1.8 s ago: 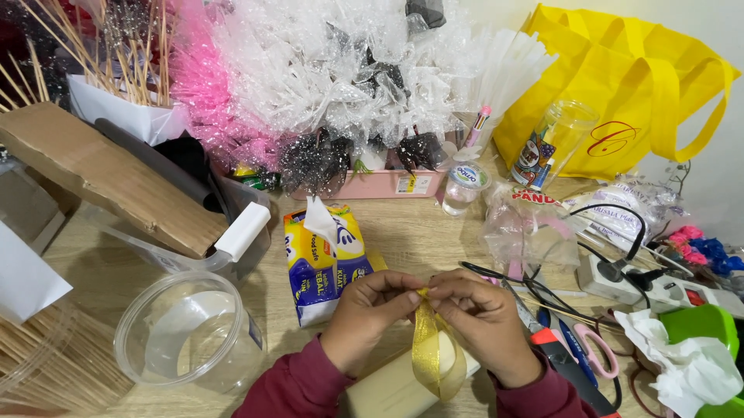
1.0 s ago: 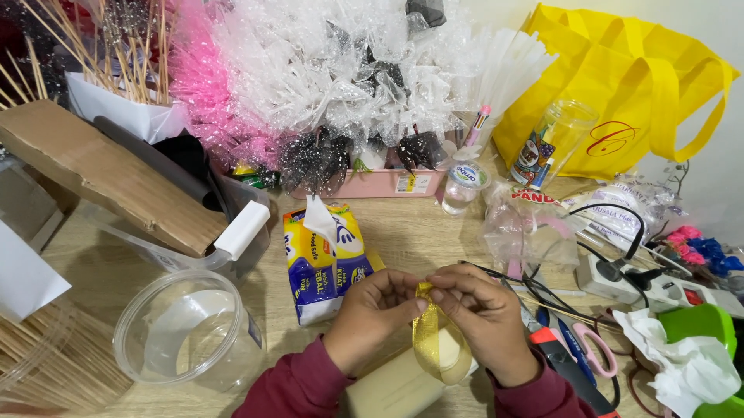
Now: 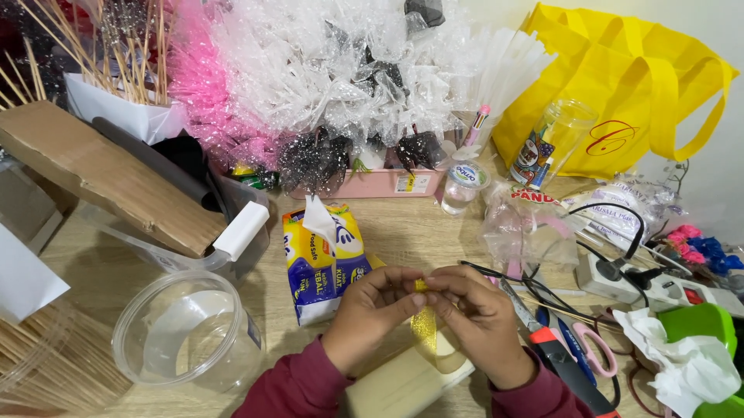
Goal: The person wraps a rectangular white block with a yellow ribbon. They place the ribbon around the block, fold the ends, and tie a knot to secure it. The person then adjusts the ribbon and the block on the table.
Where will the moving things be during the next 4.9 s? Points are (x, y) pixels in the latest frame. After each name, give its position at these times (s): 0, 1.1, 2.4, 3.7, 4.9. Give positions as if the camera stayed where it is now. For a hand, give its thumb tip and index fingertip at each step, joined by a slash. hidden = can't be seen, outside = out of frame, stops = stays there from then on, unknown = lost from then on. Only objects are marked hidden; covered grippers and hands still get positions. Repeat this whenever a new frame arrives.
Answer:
yellow-gold ribbon: (424, 317) (426, 311) (424, 302) (424, 295) (424, 294)

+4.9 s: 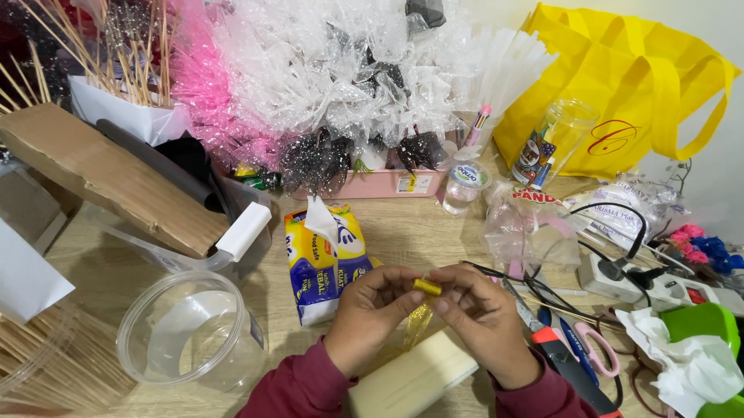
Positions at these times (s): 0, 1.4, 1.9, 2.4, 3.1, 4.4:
yellow-gold ribbon: (425, 294) (425, 295) (427, 300) (421, 297) (406, 288) (432, 302)
left hand: (423, 297)/(420, 279) (418, 297)/(416, 267) (422, 305)/(415, 266) (407, 295)/(402, 265) (422, 306)/(409, 270) (414, 319)/(418, 283)
right hand: (435, 303)/(433, 279) (428, 318)/(438, 264) (426, 324)/(442, 257) (422, 322)/(439, 260) (417, 309)/(415, 288) (440, 320)/(471, 243)

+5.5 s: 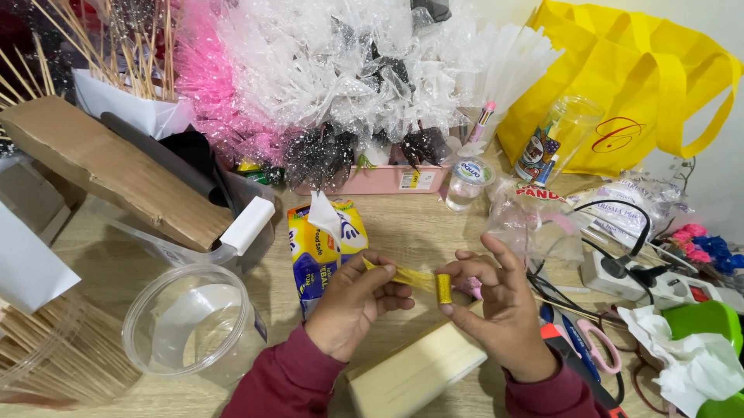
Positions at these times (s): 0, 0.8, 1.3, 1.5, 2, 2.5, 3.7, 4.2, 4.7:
yellow-gold ribbon: (432, 284) (420, 280) (416, 280) (419, 280) (434, 299) (422, 287) (432, 285) stops
left hand: (394, 269)/(389, 268) (392, 274)/(383, 252) (396, 274)/(375, 239) (410, 288)/(390, 245) (438, 315)/(419, 253) (421, 299)/(408, 248) (424, 295)/(418, 283) (419, 291)/(424, 284) (429, 298)/(428, 286)
right hand: (446, 309)/(484, 238) (439, 306)/(477, 248) (434, 300)/(462, 256) (433, 299)/(455, 260) (431, 306)/(446, 269) (421, 306)/(439, 270) (436, 297)/(434, 261) (435, 292)/(425, 277) (439, 292)/(432, 277)

